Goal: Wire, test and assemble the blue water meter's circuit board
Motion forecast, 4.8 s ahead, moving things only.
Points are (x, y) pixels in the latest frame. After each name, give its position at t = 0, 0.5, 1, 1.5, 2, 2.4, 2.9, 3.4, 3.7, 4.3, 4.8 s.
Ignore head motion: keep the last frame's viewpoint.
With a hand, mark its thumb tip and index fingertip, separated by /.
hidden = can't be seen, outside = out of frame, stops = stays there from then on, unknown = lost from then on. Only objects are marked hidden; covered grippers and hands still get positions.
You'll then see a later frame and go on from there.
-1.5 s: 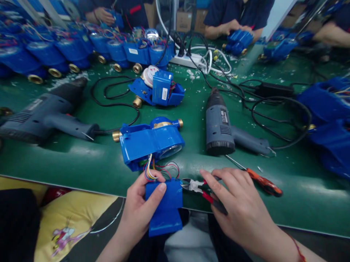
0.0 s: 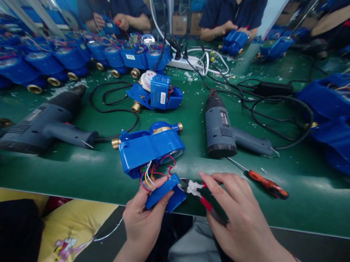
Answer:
red-handled cutting pliers: (201, 194) (200, 189) (201, 190) (216, 181) (207, 187) (198, 185) (202, 184) (197, 184) (198, 184) (201, 170) (191, 165)
left hand: (168, 189)/(164, 179) (168, 187)/(167, 178) (167, 188)/(170, 178) (169, 185)/(170, 177) (169, 186)/(170, 178) (170, 185)/(171, 178) (168, 187)/(171, 180) (169, 187)/(171, 179) (169, 187)/(172, 179) (173, 188)/(174, 179) (171, 192)/(167, 187)
right hand: (215, 202)/(200, 175) (214, 192)/(198, 173) (213, 190)/(199, 177) (229, 188)/(213, 167) (219, 194)/(203, 172) (212, 187)/(196, 171) (214, 186)/(198, 173) (209, 186)/(196, 172) (210, 185)/(197, 175) (196, 178)/(193, 173) (186, 173)/(184, 173)

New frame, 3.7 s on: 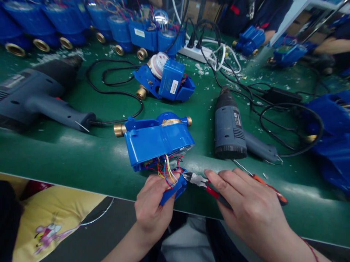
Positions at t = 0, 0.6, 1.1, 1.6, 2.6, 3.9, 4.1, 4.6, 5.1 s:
blue plastic circuit board housing with wires: (174, 188) (176, 187) (174, 191) (179, 199) (185, 181) (185, 177) stops
red-handled cutting pliers: (207, 185) (213, 171) (203, 164) (201, 185) (217, 172) (208, 194) (208, 194) (209, 195) (212, 194)
left hand: (174, 184)/(179, 177) (178, 185)/(182, 177) (176, 190)/(174, 184) (157, 191)/(165, 186) (183, 187)/(172, 185) stops
right hand: (219, 187)/(207, 175) (207, 178)/(203, 172) (196, 172)/(194, 172) (185, 199)/(186, 191) (207, 183)/(210, 154) (225, 201)/(207, 177) (224, 198)/(206, 179) (220, 198)/(206, 185) (225, 197)/(209, 179)

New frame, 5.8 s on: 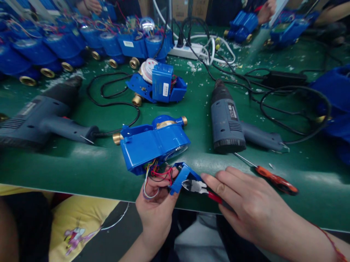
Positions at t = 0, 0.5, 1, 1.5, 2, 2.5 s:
red-handled cutting pliers: (207, 191) (209, 196) (204, 197) (204, 197) (204, 195) (218, 182)
right hand: (219, 192)/(202, 179) (223, 204)/(202, 180) (216, 205)/(199, 180) (215, 204)/(200, 177) (214, 199)/(199, 179) (224, 188)/(208, 171)

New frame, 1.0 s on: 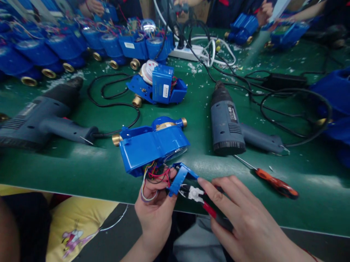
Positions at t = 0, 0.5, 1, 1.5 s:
red-handled cutting pliers: (203, 200) (203, 200) (204, 199) (217, 186)
right hand: (215, 208)/(198, 182) (214, 207)/(199, 180) (214, 202)/(198, 182) (223, 192)/(208, 174)

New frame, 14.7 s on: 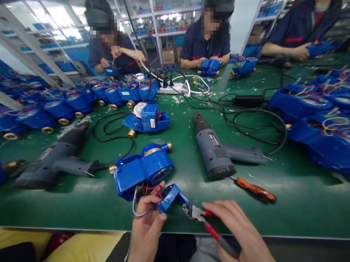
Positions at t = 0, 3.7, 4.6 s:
red-handled cutting pliers: (207, 222) (208, 233) (187, 219)
left hand: (163, 209)/(157, 202) (162, 207)/(160, 201) (163, 207)/(162, 194)
right hand: (223, 236)/(204, 208) (225, 237)/(208, 218) (204, 224)/(183, 199)

